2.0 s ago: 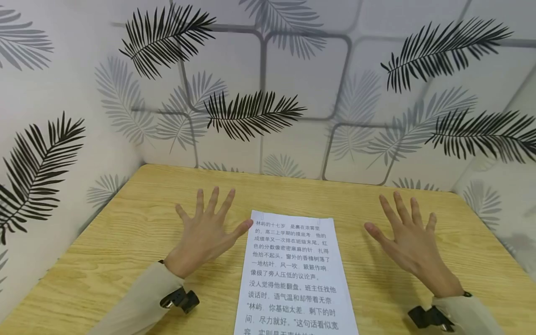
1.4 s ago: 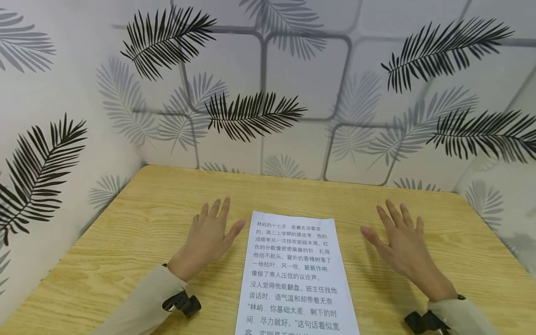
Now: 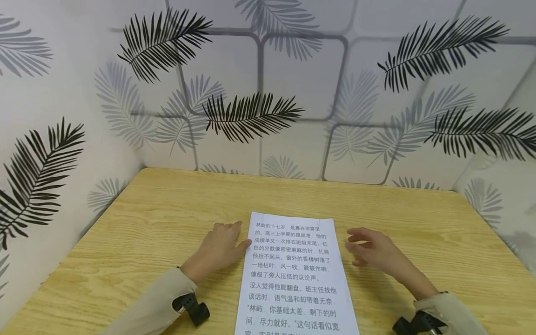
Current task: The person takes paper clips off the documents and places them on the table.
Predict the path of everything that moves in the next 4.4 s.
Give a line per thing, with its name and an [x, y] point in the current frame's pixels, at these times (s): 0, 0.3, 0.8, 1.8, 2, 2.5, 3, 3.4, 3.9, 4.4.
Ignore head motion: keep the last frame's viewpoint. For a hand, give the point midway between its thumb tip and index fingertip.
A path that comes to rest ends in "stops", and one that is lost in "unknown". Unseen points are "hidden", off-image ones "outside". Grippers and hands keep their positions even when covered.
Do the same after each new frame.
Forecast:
stack of printed white documents: [296, 275] [296, 275] [295, 275] [290, 268] [291, 266] [296, 259] [299, 257] stops
left hand: [249, 227] [255, 225] [259, 223] [257, 221] [257, 218] [258, 207] [258, 206] [257, 206] [257, 205] [262, 205]
right hand: [341, 233] [340, 233] [338, 234] [335, 233] [339, 227] [348, 214] [350, 208] [350, 206] [352, 192] [343, 187]

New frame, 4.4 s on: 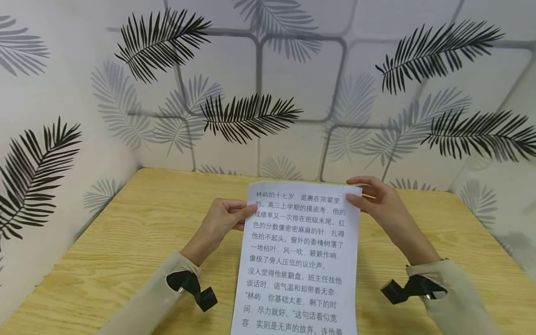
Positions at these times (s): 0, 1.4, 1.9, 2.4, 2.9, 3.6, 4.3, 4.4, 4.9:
small paper clip: hidden hidden hidden hidden [354, 192] [357, 190] [364, 185] [365, 185] [372, 183]
right hand: [341, 188] [341, 192] [344, 192] [344, 191] [343, 192] [347, 190] [354, 185] [355, 184] [361, 182]

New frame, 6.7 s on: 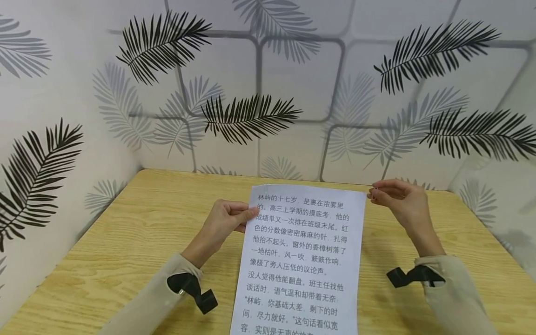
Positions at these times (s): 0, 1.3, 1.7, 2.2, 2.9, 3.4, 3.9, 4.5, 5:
small paper clip: [371, 193] [367, 227] [367, 233] [370, 237] [372, 238] [372, 238] [372, 238] hidden hidden
right hand: [365, 188] [360, 215] [359, 222] [362, 226] [365, 210] [358, 181] [331, 171] [294, 181] [282, 185]

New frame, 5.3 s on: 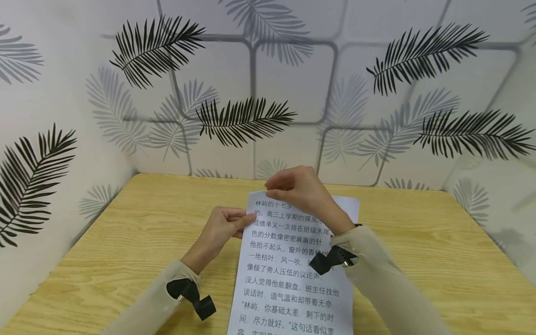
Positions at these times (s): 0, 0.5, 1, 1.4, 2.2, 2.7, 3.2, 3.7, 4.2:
small paper clip: hidden hidden hidden [262, 194] [263, 196] [263, 193] [262, 190] [272, 179] [283, 173]
right hand: [268, 189] [263, 192] [263, 193] [263, 194] [262, 197] [261, 197] [261, 192] [271, 183] [281, 178]

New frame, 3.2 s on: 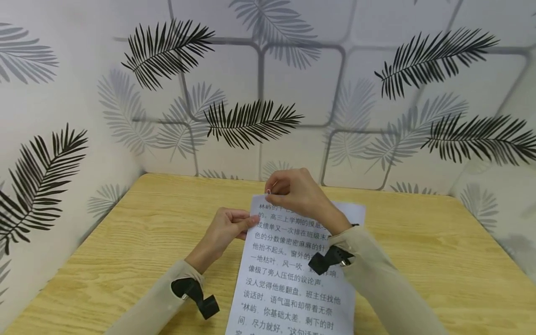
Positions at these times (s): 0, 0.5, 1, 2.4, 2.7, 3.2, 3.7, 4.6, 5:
small paper clip: [269, 192] [279, 181] [290, 175] [325, 169] [334, 169] [348, 175] [358, 183] [367, 193] [371, 200]
right hand: [268, 194] [278, 185] [288, 179] [321, 172] [329, 174] [341, 178] [350, 186] [359, 195] [362, 201]

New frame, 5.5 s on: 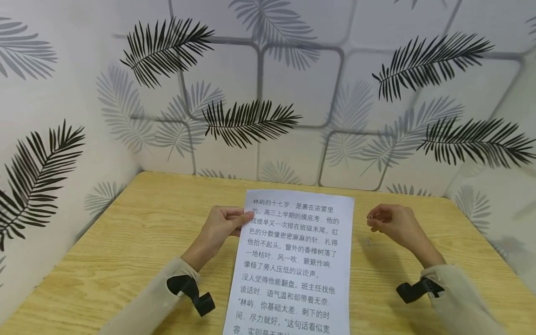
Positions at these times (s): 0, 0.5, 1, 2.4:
small paper clip: [370, 217] [372, 230] [371, 238] hidden
right hand: [361, 216] [363, 226] [364, 231] [338, 251]

